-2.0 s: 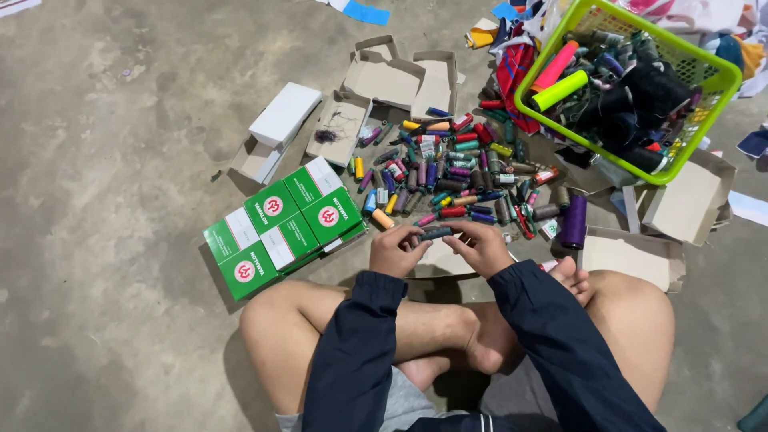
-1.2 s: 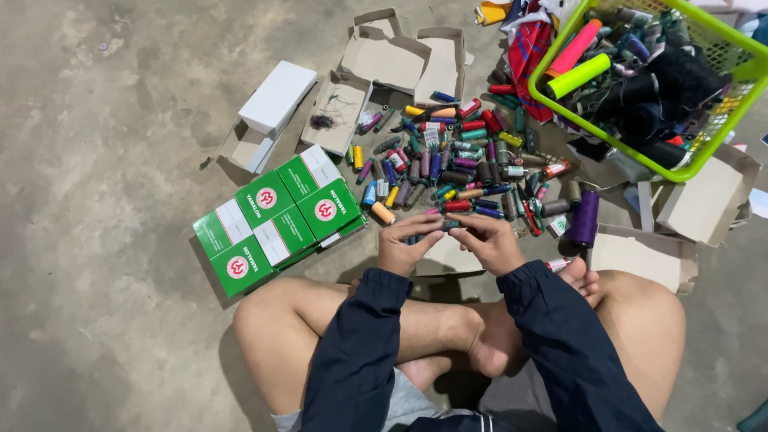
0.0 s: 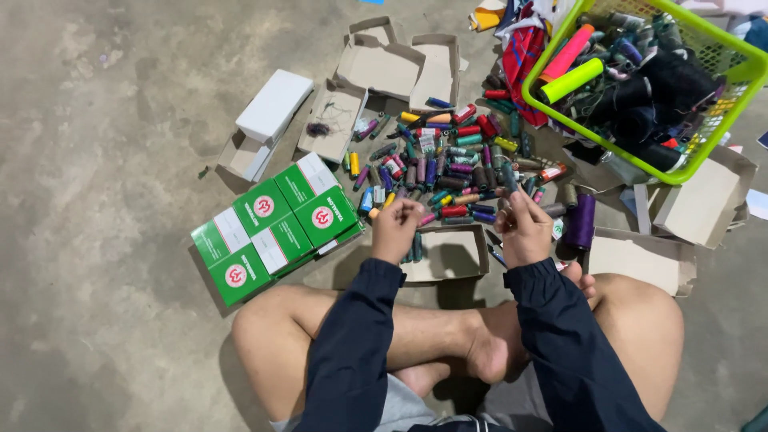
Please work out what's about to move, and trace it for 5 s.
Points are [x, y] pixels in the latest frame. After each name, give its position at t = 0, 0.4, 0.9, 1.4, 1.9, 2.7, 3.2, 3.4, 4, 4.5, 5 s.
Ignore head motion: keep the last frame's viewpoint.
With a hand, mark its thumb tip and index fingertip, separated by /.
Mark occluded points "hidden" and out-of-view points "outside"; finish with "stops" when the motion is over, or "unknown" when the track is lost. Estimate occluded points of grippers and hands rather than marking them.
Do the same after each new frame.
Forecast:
dark teal thread spool: [509, 179] [488, 188] [446, 225] [459, 205] [501, 186] [444, 216] [441, 215] [440, 215] [445, 213] [454, 235] [446, 219]
left hand: [419, 208]/[421, 205] [403, 198]/[388, 163] [433, 230]/[438, 212] [433, 228]/[438, 227] [387, 217]/[379, 185] [436, 227]/[438, 209] [434, 223]/[442, 219] [437, 224]/[437, 222] [441, 225]/[440, 217] [443, 232]/[450, 238] [444, 235]/[449, 233]
right hand: [512, 194]/[512, 180] [499, 201]/[499, 185] [453, 239]/[454, 217] [467, 218]/[460, 207] [509, 200]/[502, 190] [455, 231]/[455, 212] [449, 230]/[450, 219] [449, 226]/[446, 218] [450, 226]/[448, 216] [468, 225]/[453, 223] [456, 227]/[458, 218]

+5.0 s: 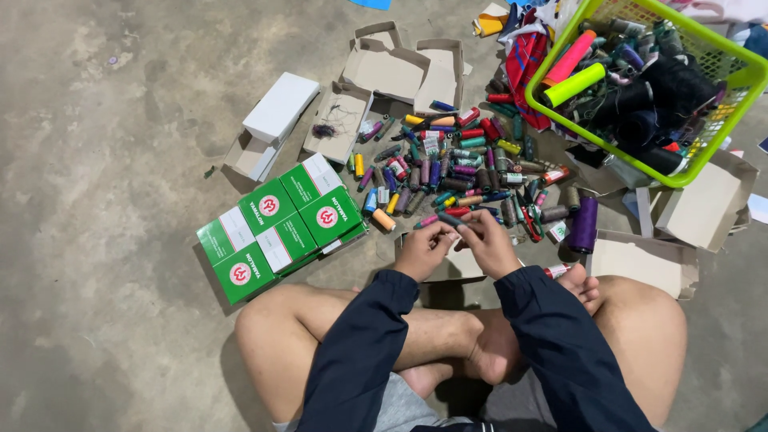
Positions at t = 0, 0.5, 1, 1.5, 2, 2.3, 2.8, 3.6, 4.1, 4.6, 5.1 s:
dark teal thread spool: [451, 221] [462, 212] [449, 251] [458, 228] [466, 247] [458, 247] [446, 247] [446, 238] [448, 221] [443, 221] [451, 217]
left hand: [450, 237]/[454, 235] [459, 241]/[465, 244] [445, 237]/[443, 236] [451, 239]/[453, 239] [435, 224]/[437, 228] [442, 230]/[446, 232] [441, 231]/[445, 236] [431, 225]/[433, 227] [434, 217]/[437, 210] [446, 228]/[439, 214] [447, 233]/[432, 213]
right hand: [461, 229]/[463, 220] [478, 213]/[468, 212] [458, 242]/[455, 239] [472, 221]/[465, 221] [477, 229]/[468, 229] [478, 220]/[473, 217] [456, 233]/[452, 233] [460, 239]/[445, 232] [462, 227]/[452, 216] [456, 227]/[450, 213] [466, 223]/[458, 209]

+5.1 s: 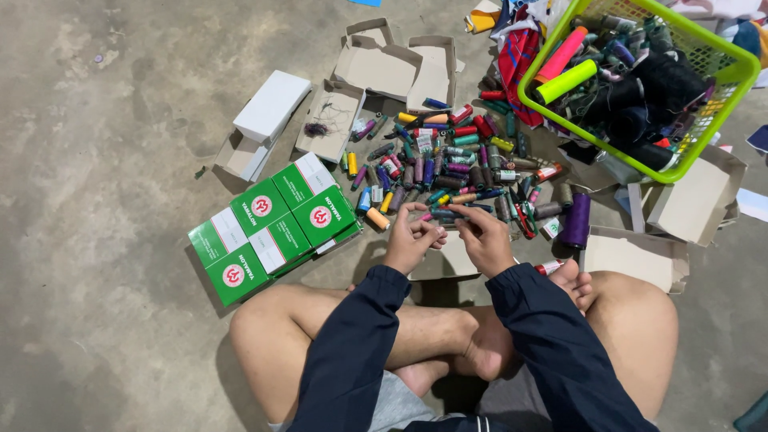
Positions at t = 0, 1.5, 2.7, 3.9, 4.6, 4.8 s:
dark teal thread spool: [445, 214] [481, 208] [496, 199] [444, 219] [492, 209] [502, 209]
left hand: [441, 230]/[427, 209] [429, 225]/[427, 206] [436, 225]/[436, 205] stops
right hand: [460, 219]/[452, 205] [487, 219]/[490, 196] [499, 208]/[485, 209] [451, 220]/[460, 249] [485, 202]/[483, 214] [487, 203]/[488, 203]

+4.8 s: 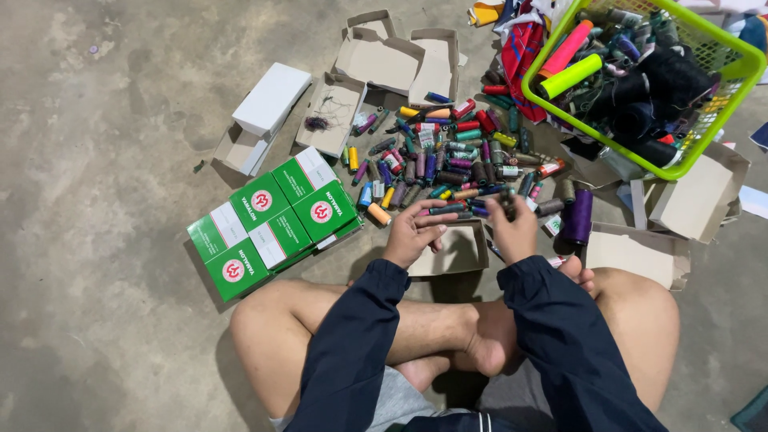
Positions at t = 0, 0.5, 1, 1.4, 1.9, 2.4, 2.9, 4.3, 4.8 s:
dark teal thread spool: [506, 205] [474, 215] [446, 230] [426, 240] stops
left hand: [445, 229]/[446, 204] [447, 229]/[447, 205] [438, 227]/[441, 211] [402, 198]/[403, 187] [400, 206]/[403, 191] [398, 237]/[397, 234] [393, 204]/[397, 203] [403, 216]/[401, 201] [402, 232]/[390, 220]
right hand: [491, 200]/[492, 200] [470, 207]/[467, 194] [479, 208]/[476, 203] [432, 233]/[436, 225] [440, 234]/[437, 226] [440, 235]/[439, 231] [444, 229]/[443, 223] [460, 213]/[463, 208] [446, 235]/[444, 231]

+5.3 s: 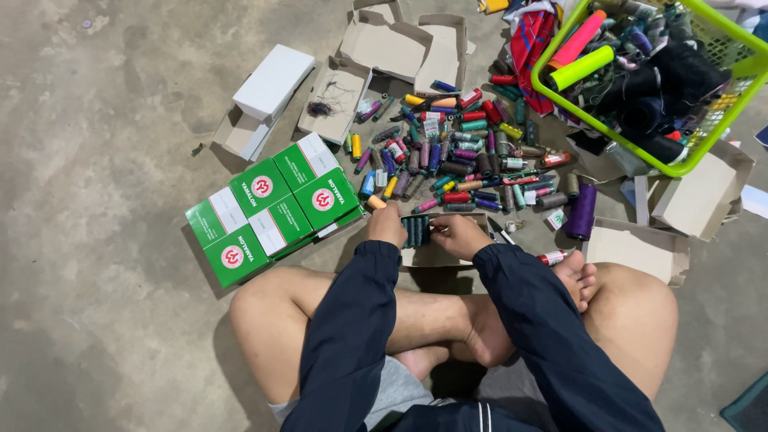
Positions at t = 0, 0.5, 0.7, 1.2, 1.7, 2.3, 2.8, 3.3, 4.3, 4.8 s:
left hand: [400, 224]/[398, 217] [395, 225]/[398, 219] [396, 224]/[398, 219] [394, 218]/[395, 215] [396, 214]/[396, 210] [407, 215]/[406, 206] [431, 218]/[431, 209] [432, 211]/[434, 203] [516, 212]/[500, 190] [499, 202]/[493, 195]
right hand: [434, 235]/[430, 223] [481, 225]/[490, 211] [481, 220]/[482, 209] [483, 217]/[481, 210] [482, 210]/[480, 202] [471, 207]/[471, 200] [468, 204]/[468, 198] [493, 210]/[474, 197] [546, 205]/[542, 202] [526, 226]/[526, 224]

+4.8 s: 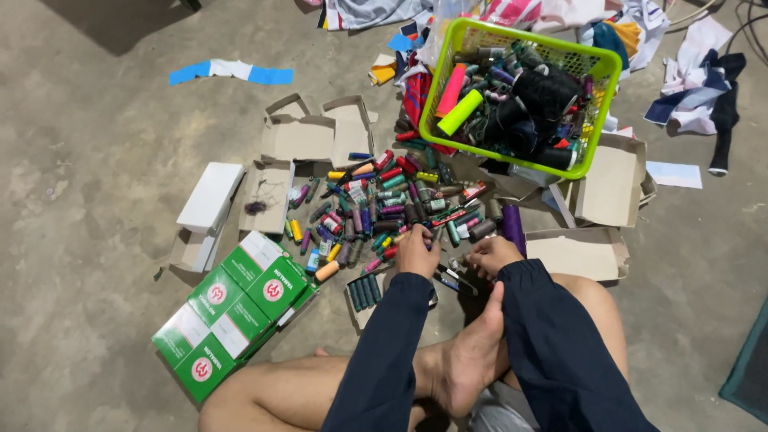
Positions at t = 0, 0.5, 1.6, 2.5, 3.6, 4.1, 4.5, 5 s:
black and silver thread snips: [456, 278] [454, 277] [460, 263] [449, 267] [448, 272] [451, 276] [447, 281] [441, 283]
left hand: [435, 244]/[427, 240] [385, 273]/[384, 269] [365, 263]/[365, 261] [358, 255]/[359, 254] [309, 245]/[307, 238] [316, 243]/[315, 237] [317, 243]/[318, 239] [318, 248]/[339, 253]
right hand: [468, 258]/[470, 255] [457, 271]/[459, 271] [462, 265]/[458, 267] [454, 262]/[458, 261] [449, 246]/[442, 227] [450, 248]/[447, 252] [448, 251]/[447, 248] [461, 218]/[459, 223]

